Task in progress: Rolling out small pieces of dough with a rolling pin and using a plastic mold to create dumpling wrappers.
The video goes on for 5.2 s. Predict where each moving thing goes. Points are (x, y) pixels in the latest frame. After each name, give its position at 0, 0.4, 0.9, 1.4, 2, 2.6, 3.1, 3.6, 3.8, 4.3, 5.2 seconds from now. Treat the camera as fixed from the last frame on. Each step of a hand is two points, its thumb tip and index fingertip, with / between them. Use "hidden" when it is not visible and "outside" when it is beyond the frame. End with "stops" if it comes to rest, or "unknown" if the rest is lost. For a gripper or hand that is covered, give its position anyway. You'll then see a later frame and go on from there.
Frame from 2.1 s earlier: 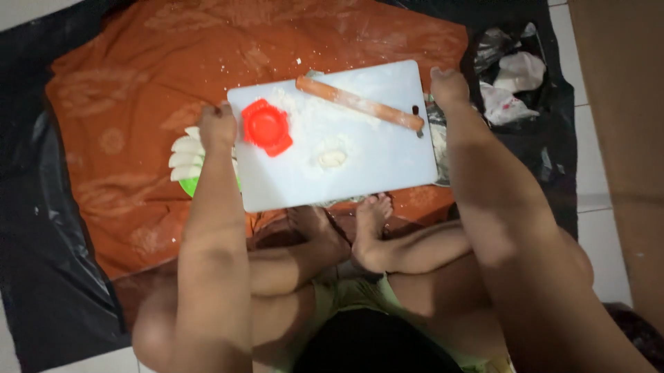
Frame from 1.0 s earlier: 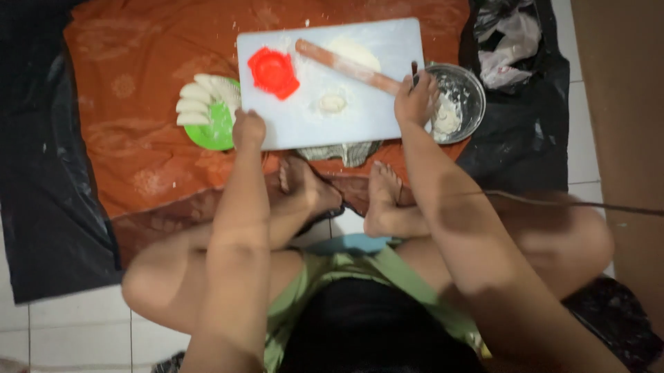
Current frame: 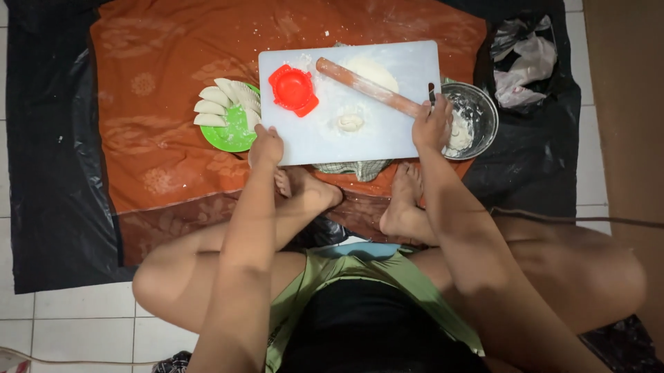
white cutting board: (351, 104) (353, 106) (353, 100) (355, 105) (355, 105) (368, 111) (360, 111) (355, 108) stops
small piece of white dough: (350, 122) (350, 122) (350, 122) (350, 122) (381, 77) (434, 44) outside (374, 99) (336, 126) (369, 131) (387, 124)
left hand: (270, 127)/(263, 130) (272, 133)/(265, 136) (272, 128)/(268, 134) (278, 125)/(257, 120) (316, 111)/(312, 98) (285, 123)/(261, 120) (282, 126)/(270, 128) (356, 121)/(357, 108) (339, 117)/(344, 130) (348, 109)/(355, 121) (355, 95)/(364, 124)
right hand: (427, 103)/(436, 94) (430, 108)/(436, 102) (429, 97)/(435, 94) (405, 98)/(411, 87) (376, 87)/(375, 75) (431, 58)/(422, 60) (459, 20)/(479, 21) (377, 102)/(370, 99) (374, 126)/(355, 115) (375, 126)/(361, 130) (392, 134)/(372, 109)

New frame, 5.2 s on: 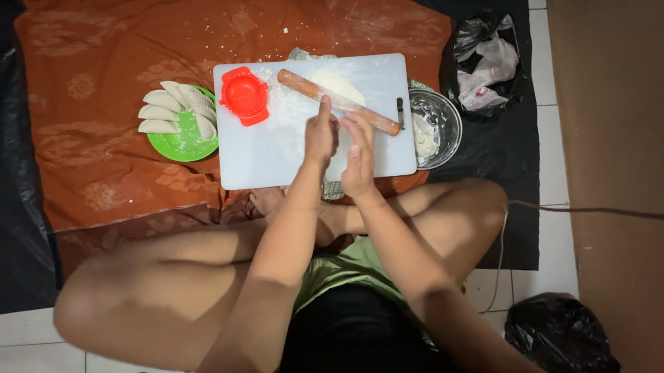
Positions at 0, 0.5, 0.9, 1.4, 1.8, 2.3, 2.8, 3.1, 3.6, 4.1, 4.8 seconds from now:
small piece of white dough: (357, 139) (366, 135) (318, 132) (342, 161) (373, 136) (309, 138) (365, 141) hidden hidden hidden hidden
left hand: (323, 99)/(334, 129) (326, 117)/(325, 121) (325, 117)/(325, 121) (313, 115)/(324, 125) (330, 121)/(338, 119) (292, 111)/(313, 129) (324, 118)/(334, 119) (314, 128)/(319, 124) (315, 115)/(322, 119) (334, 128)/(342, 117) (299, 118)/(330, 123)
right hand: (361, 147)/(340, 118) (350, 122)/(361, 126) (373, 142)/(349, 117) (352, 154)/(329, 149) (367, 127)/(370, 129) (361, 154)/(334, 131) (342, 127)/(355, 143) (343, 146)/(335, 119) (339, 135)/(326, 135) (367, 131)/(350, 129) (338, 136)/(336, 143)

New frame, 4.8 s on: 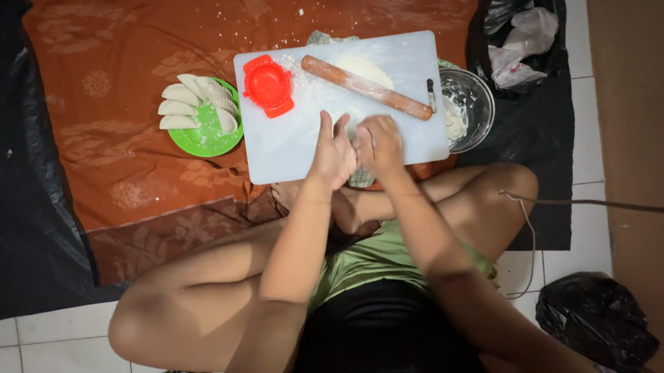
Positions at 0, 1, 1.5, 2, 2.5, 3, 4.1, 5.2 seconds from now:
small piece of white dough: hidden (330, 144) (391, 156) (332, 141) (382, 142) hidden (367, 135) (379, 139)
left hand: (319, 108)/(349, 110) (312, 118)/(336, 138) (361, 121)/(357, 128) (321, 116)/(332, 131) (349, 117)/(368, 114) (350, 126)/(351, 116) (354, 130)/(365, 118) (325, 119)/(339, 116)
right hand: (361, 127)/(358, 133) (380, 155)/(354, 137) (401, 128)/(389, 159) (387, 152)/(356, 133) (366, 127)/(372, 142) (389, 153)/(372, 117) (388, 119)/(373, 108) (363, 119)/(372, 135)

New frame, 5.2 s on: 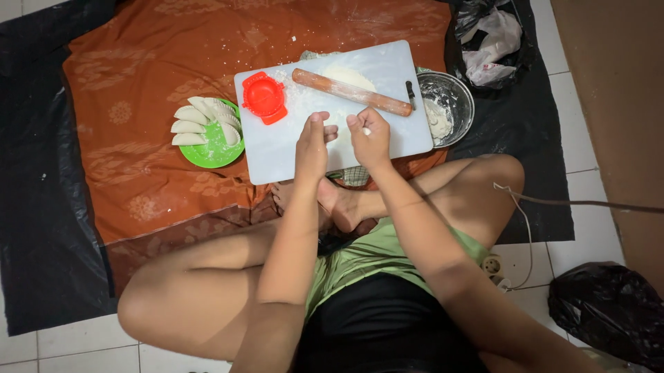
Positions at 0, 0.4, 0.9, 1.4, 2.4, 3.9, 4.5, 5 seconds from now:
small piece of white dough: (366, 132) hidden hidden hidden (365, 126) (371, 132) (321, 145) (362, 134)
left hand: (314, 113)/(329, 113) (313, 125)/(318, 128) (312, 118)/(324, 123) (335, 124)/(338, 110) (312, 111)/(329, 102) (322, 120)/(338, 114) (310, 126)/(328, 142) (323, 114)/(338, 121)
right hand: (350, 113)/(360, 129) (357, 133)/(342, 113) (344, 135)/(332, 140) (367, 122)/(354, 116) (347, 114)/(360, 125) (348, 127)/(365, 133) (361, 157)/(339, 136) (343, 129)/(356, 135)

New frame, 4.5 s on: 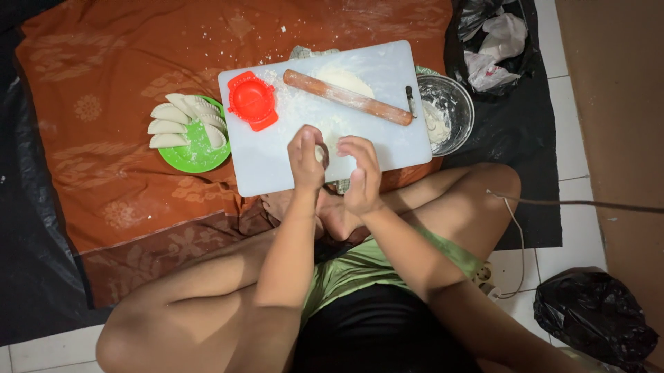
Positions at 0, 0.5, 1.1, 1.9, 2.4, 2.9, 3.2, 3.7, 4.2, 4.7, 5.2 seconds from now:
wooden rolling pin: (348, 97) (348, 97) (348, 97) (348, 97) (348, 97) (348, 97) (348, 97) (346, 93) (333, 135) stops
small piece of white dough: (317, 153) (361, 138) (312, 145) hidden hidden hidden (330, 128) stops
left hand: (305, 132)/(324, 148) (320, 121)/(335, 123) (287, 131)/(302, 129) (241, 114)/(265, 115) (231, 121)/(248, 122) (252, 121)/(254, 126) (257, 124)/(258, 121) (273, 122)/(271, 116) (308, 109)/(284, 96) stops
right hand: (362, 171)/(338, 145) (340, 131)/(354, 138) (366, 162)/(337, 126) (307, 121)/(314, 129) (301, 161)/(301, 127) (317, 124)/(320, 111) (332, 169)/(321, 145) (367, 107)/(366, 88) (347, 135)/(349, 98) (351, 123)/(360, 88) (352, 121)/(356, 89)

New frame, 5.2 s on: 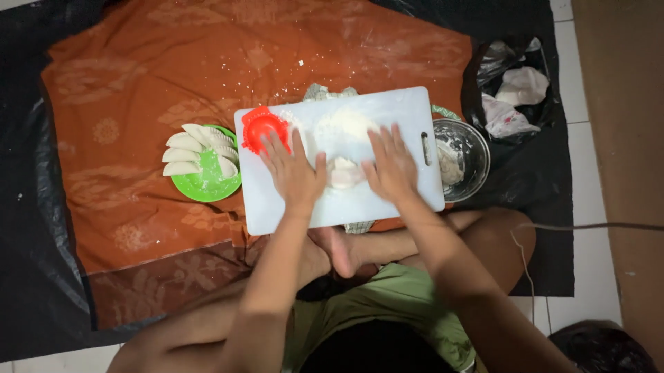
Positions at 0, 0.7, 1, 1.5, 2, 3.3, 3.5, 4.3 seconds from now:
wooden rolling pin: (348, 175) (353, 187) (378, 147) (378, 170) (352, 169) (351, 179) (349, 175) (349, 155)
left hand: (323, 154)/(294, 131) (326, 181)/(311, 160) (348, 190)/(347, 172) (316, 178)/(300, 164) (325, 132)/(302, 109) (335, 176)/(316, 149) (333, 166)/(311, 142) (334, 138)/(303, 109)
right hand: (365, 163)/(371, 132) (378, 184)/(373, 168) (410, 179)/(414, 156) (410, 178)/(408, 164) (367, 142)/(374, 118) (372, 180)/(377, 148) (371, 166)/(376, 137) (365, 127)/(380, 102)

